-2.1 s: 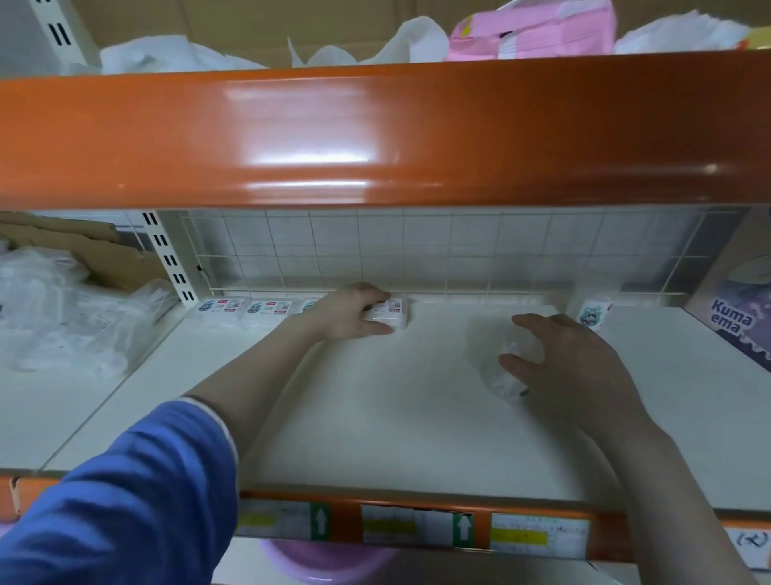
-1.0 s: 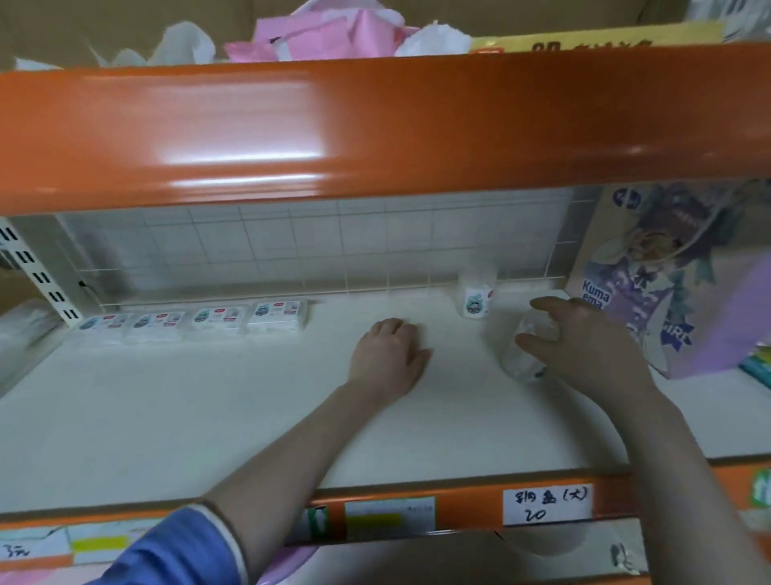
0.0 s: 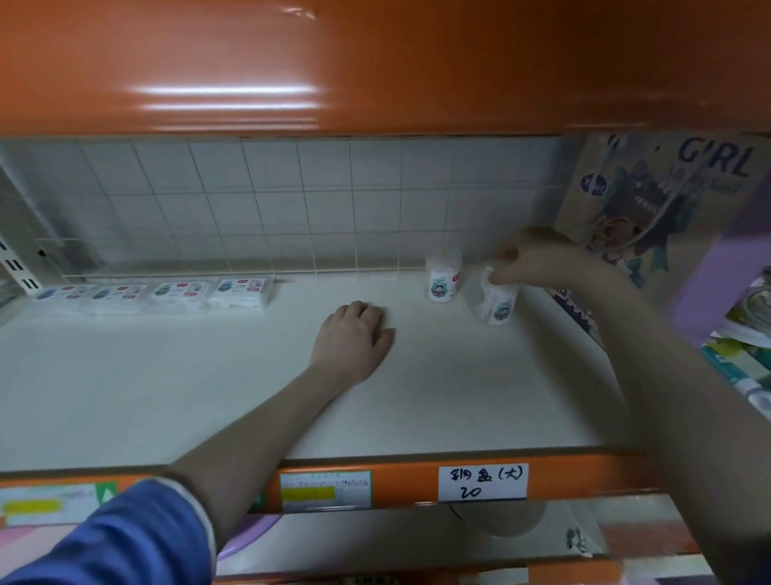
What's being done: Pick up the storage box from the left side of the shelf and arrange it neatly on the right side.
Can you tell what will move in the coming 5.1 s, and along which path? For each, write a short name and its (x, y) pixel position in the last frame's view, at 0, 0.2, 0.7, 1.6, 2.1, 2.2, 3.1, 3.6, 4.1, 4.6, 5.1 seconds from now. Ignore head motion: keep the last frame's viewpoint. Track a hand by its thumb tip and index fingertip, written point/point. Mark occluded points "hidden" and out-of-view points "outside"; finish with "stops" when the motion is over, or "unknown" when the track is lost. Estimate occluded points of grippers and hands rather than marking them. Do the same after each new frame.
round clear plastic container: (498, 297) (497, 280) (483, 276) (478, 277) stops
left hand: (394, 329)/(377, 316) (388, 329)/(376, 314) (389, 328)/(377, 312) (389, 327)/(377, 312) (389, 328)/(378, 311) (390, 328)/(378, 311) outside outside outside outside outside
right hand: (492, 281)/(514, 280) (493, 266)/(511, 266) (477, 260)/(492, 261) (476, 258)/(475, 240) (473, 246)/(478, 228) (480, 244)/(486, 229) (174, 476)/(200, 434) outside outside outside outside

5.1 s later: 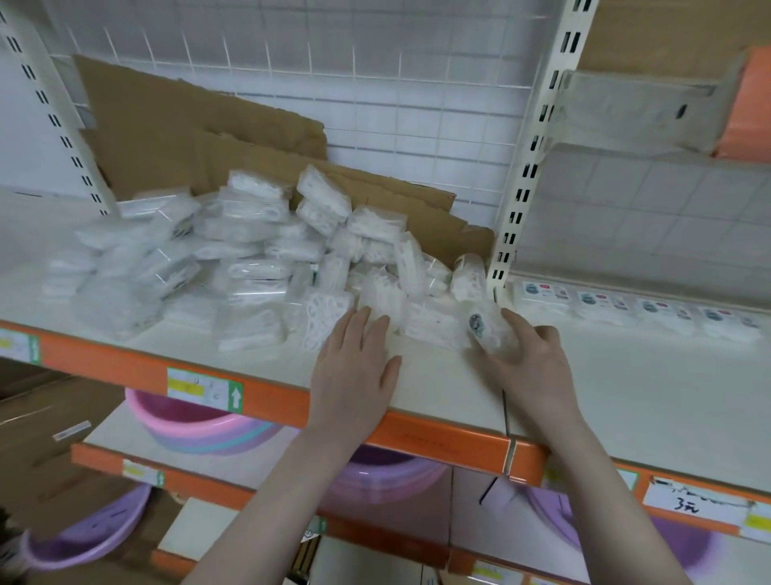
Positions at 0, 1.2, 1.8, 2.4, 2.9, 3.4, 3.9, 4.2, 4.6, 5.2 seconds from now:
round clear plastic container: (489, 328) (558, 347) (601, 387) (693, 416) outside outside outside outside outside outside
flat clear floss pick box: (435, 323) (443, 353) (450, 359) (526, 374) (758, 413) outside outside outside outside outside
left hand: (393, 356)/(378, 330) (459, 376)/(459, 325) (477, 386)/(460, 336) (561, 411)/(539, 344) outside/(768, 374) outside outside outside outside outside
right hand: (474, 346)/(500, 307) (562, 351)/(584, 311) (596, 371)/(620, 340) (712, 396)/(741, 370) outside outside outside outside outside outside

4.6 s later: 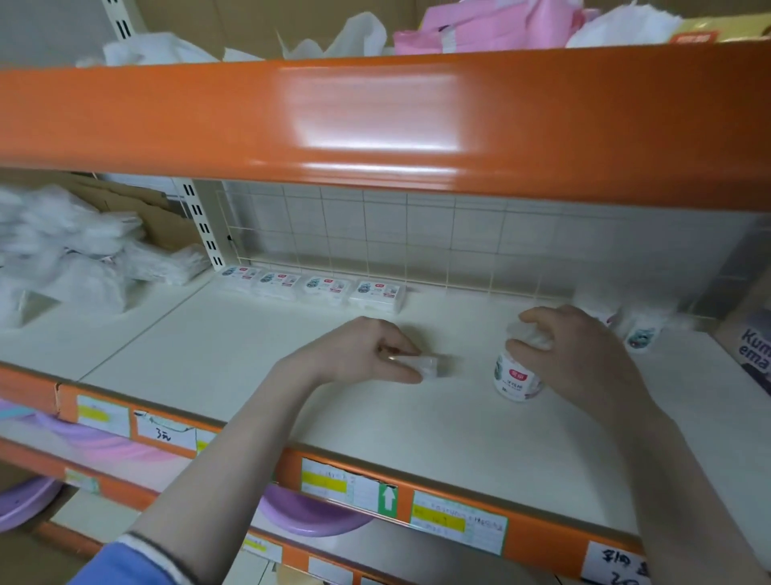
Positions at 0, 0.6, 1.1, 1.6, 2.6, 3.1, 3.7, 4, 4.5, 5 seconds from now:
round clear plastic container: (522, 364) (525, 361) (528, 364) (528, 368) (532, 370) (550, 375) (554, 377) (561, 374) (563, 389) (573, 408)
flat clear floss pick box: (413, 364) (403, 352) (401, 363) (415, 367) (418, 372) (446, 330) (447, 300) (442, 304) (436, 304) (430, 303)
left hand: (420, 379)/(417, 364) (417, 347)/(418, 328) (380, 393)/(428, 325) (404, 401)/(433, 338) (409, 393)/(428, 351) (441, 351)/(451, 313) (450, 314)/(456, 286) (442, 317)/(447, 288) (434, 321)/(433, 292) (442, 346)/(439, 317)
right hand: (510, 339)/(517, 312) (515, 339)/(522, 313) (519, 339)/(527, 316) (516, 341)/(524, 317) (523, 342)/(532, 318) (539, 343)/(549, 321) (544, 348)/(553, 322) (550, 347)/(561, 320) (551, 357)/(567, 328) (568, 381)/(592, 356)

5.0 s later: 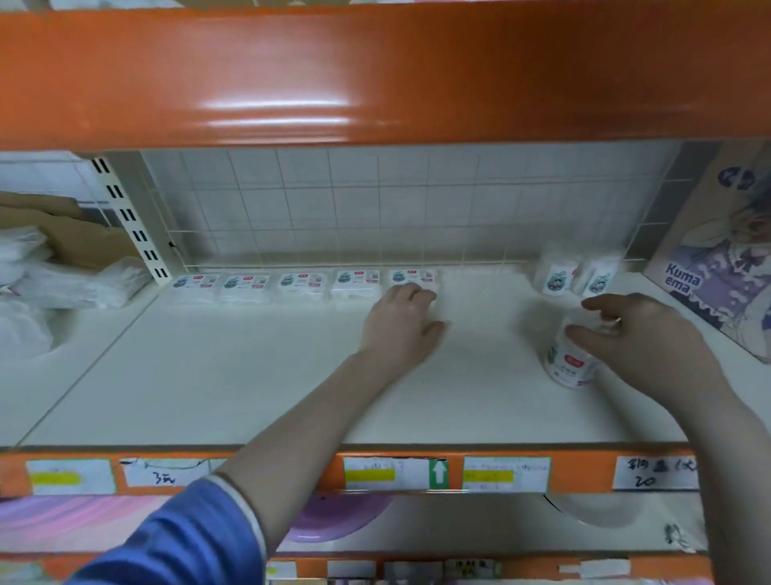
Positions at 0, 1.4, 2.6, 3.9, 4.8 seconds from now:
round clear plastic container: (576, 351) (684, 288) (648, 272) (640, 275) (640, 275)
left hand: (440, 321)/(429, 294) (560, 331)/(527, 315) (559, 333)/(531, 315) (473, 370)/(440, 358) (187, 498)/(161, 475)
right hand: (570, 328)/(581, 304) (671, 270)/(680, 268) (646, 270)/(631, 253) (574, 319)/(567, 295) (352, 464)/(360, 440)

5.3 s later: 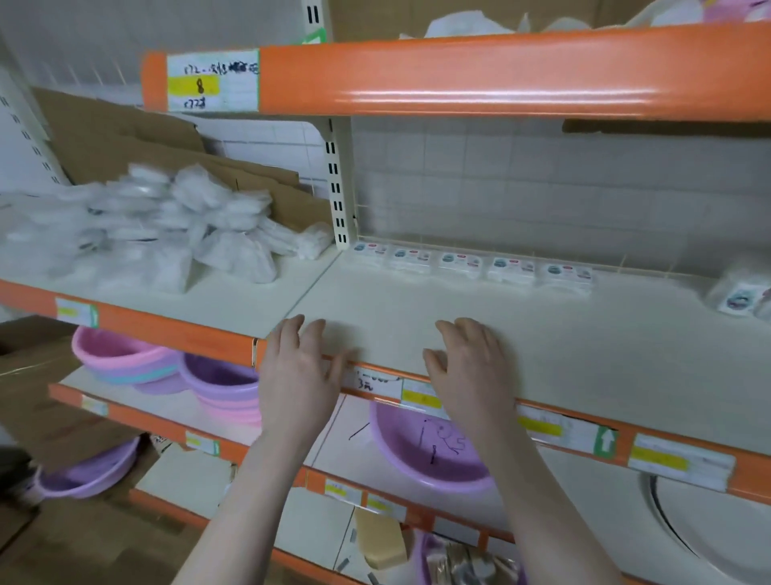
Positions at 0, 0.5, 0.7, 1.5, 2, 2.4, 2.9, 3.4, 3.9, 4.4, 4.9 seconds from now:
flat clear floss pick box: hidden (251, 257) (251, 257) (251, 257) (265, 263) (273, 274) (285, 284) (367, 313) (551, 360) (601, 355) (621, 345)
flat clear floss pick box: (170, 267) (170, 267) (170, 267) (170, 267) (179, 267) (182, 265) (182, 275) (257, 294) (421, 332) (485, 320) (509, 329)
left hand: (337, 352)/(317, 337) (289, 304)/(270, 296) (243, 303)/(229, 299) (153, 280)/(151, 266) (185, 293)/(160, 262) (193, 277)/(166, 244) (181, 290)/(178, 248) (249, 314)/(270, 265) (415, 351)/(440, 301) (478, 342)/(506, 299) (504, 341)/(534, 300)
right hand: (434, 361)/(444, 343) (369, 303)/(378, 292) (331, 302)/(341, 289) (239, 262)/(268, 261) (255, 277)/(286, 256) (264, 288)/(291, 269) (276, 300)/(305, 276) (358, 331)/(390, 306) (548, 382)/(582, 360) (596, 366)/(631, 347) (620, 359)/(651, 338)

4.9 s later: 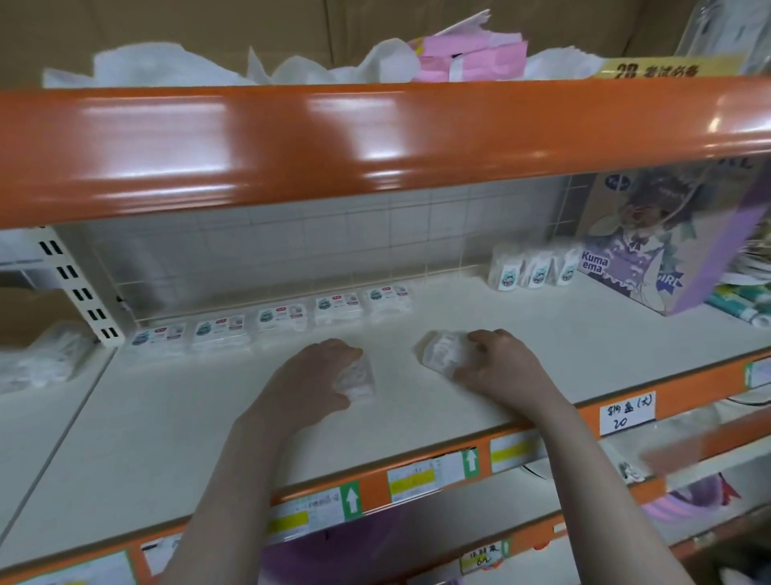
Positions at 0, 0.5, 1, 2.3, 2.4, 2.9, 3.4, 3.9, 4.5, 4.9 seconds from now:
flat clear floss pick box: (448, 353) (461, 340) (461, 338) (465, 347) (465, 340) (450, 301) (434, 294) stops
flat clear floss pick box: (352, 378) (378, 363) (379, 356) (379, 359) (379, 358) (379, 357) (379, 357) (360, 362) (265, 417) (162, 425)
left hand: (351, 395)/(365, 338) (377, 373)/(384, 324) (388, 373)/(377, 327) (390, 367)/(377, 331) (390, 366)/(377, 330) (394, 369)/(376, 333) (388, 366)/(376, 329) (371, 379)/(355, 337) (278, 433)/(260, 386) (172, 446)/(173, 389)
right hand: (452, 369)/(466, 337) (467, 354)/(473, 324) (460, 343)/(464, 316) (477, 359)/(462, 325) (475, 350)/(462, 319) (469, 309)/(449, 286) (451, 303)/(431, 281) (447, 308)/(439, 288) (371, 381)/(367, 356) (262, 409)/(278, 381)

